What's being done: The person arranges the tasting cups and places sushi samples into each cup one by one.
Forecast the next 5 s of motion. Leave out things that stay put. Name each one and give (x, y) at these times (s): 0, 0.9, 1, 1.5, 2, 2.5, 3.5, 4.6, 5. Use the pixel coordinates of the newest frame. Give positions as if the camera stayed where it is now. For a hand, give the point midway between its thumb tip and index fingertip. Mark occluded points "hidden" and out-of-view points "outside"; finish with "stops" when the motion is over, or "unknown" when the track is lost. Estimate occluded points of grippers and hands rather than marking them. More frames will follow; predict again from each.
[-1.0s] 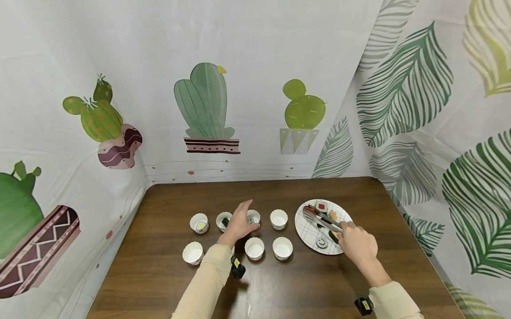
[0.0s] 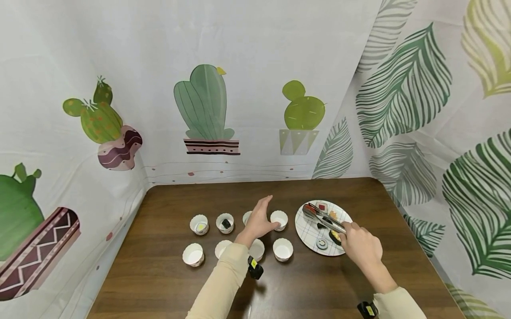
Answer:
metal tongs: (326, 220) (323, 219) (323, 219) (320, 218) (319, 219) (312, 219) (302, 223) (304, 223) (316, 222)
red roe sushi: (310, 208) (307, 208) (305, 208) (303, 207) (301, 207) (295, 209) (283, 214) (278, 220) (278, 220)
left hand: (277, 210) (280, 216) stops
right hand: (346, 231) (344, 230) (343, 229) (339, 228) (339, 229) (333, 229) (319, 233) (322, 231) (331, 231)

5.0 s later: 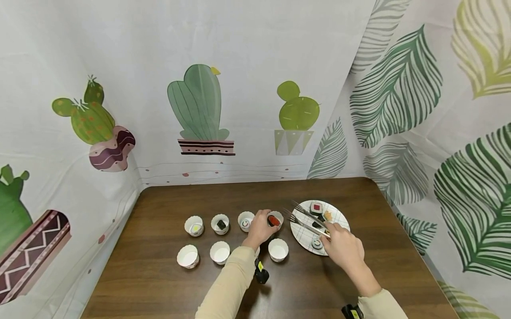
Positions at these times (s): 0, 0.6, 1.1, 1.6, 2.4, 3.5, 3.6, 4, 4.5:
metal tongs: (311, 222) (318, 225) (329, 238) (338, 248) stops
left hand: (276, 220) (276, 220) (276, 220) (276, 219) (276, 219) (277, 217) (276, 217) (274, 219) (265, 221)
right hand: (326, 231) (337, 237) (347, 247) (356, 258) stops

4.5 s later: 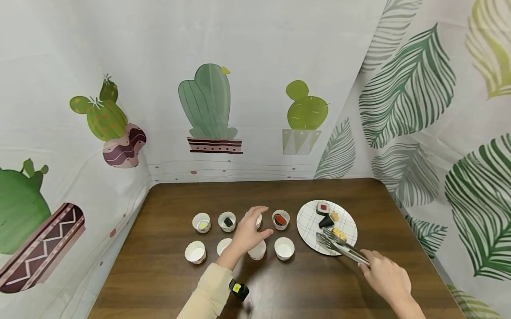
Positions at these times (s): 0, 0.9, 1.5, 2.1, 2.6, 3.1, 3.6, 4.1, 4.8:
metal tongs: (346, 248) (342, 246) (341, 245) (339, 243) (334, 238) (321, 234) (301, 228) (284, 227) (256, 227)
round white sushi roll: (324, 236) (321, 234) (319, 233) (317, 231) (313, 227) (299, 222) (279, 219) (262, 220) (234, 223)
left hand: (272, 220) (219, 234) (196, 250) stops
right hand: (364, 260) (361, 259) (359, 256) (357, 254) (352, 250) (339, 242) (320, 237) (302, 235) (276, 233)

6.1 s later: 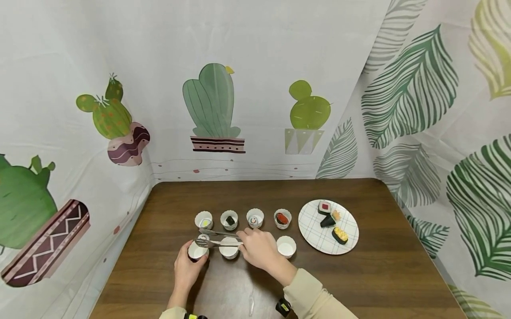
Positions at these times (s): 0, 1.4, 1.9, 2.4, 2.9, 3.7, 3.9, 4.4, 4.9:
metal tongs: (222, 238) (218, 244) (227, 243) (245, 240) (270, 234) (306, 232) (317, 232) (344, 236) (357, 242)
right hand: (242, 241) (237, 246) (247, 246) (265, 243) (288, 241) (323, 243) (335, 244) (363, 249) (376, 257)

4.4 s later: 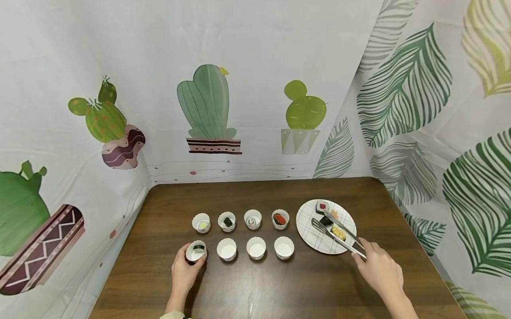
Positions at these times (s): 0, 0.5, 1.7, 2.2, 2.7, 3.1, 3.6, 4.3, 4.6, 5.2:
metal tongs: (342, 236) (354, 242) (355, 245) (355, 245) (355, 245) (354, 245) (353, 243) (346, 239) (342, 237) (331, 233)
yellow corn sushi: (339, 233) (339, 233) (338, 232) (338, 232) (338, 231) (337, 231) (335, 230) (328, 227) (324, 225) (313, 221)
left hand: (197, 252) (197, 252) (197, 252) (196, 252) (195, 253) (193, 248) (202, 241) (221, 241) (227, 243) (229, 246)
right hand: (361, 248) (374, 256) (375, 258) (374, 258) (373, 258) (373, 257) (371, 256) (363, 251) (359, 249) (348, 244)

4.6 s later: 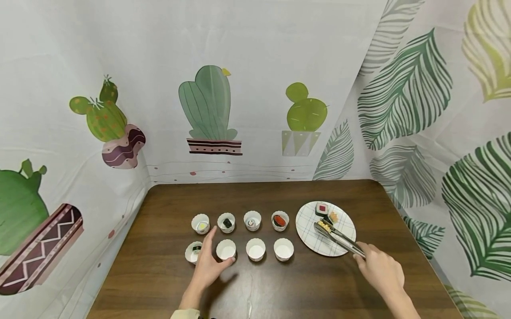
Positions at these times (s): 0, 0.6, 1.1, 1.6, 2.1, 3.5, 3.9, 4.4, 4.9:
metal tongs: (342, 239) (331, 235) (319, 232) (302, 232) (283, 232) (248, 245) (246, 247) (244, 248) (243, 250)
yellow corn sushi: (324, 227) (313, 223) (300, 221) (283, 222) (264, 223) (229, 239) (227, 243) (226, 244) (226, 247)
right hand: (359, 251) (348, 246) (335, 242) (320, 242) (301, 240) (266, 249) (263, 251) stops

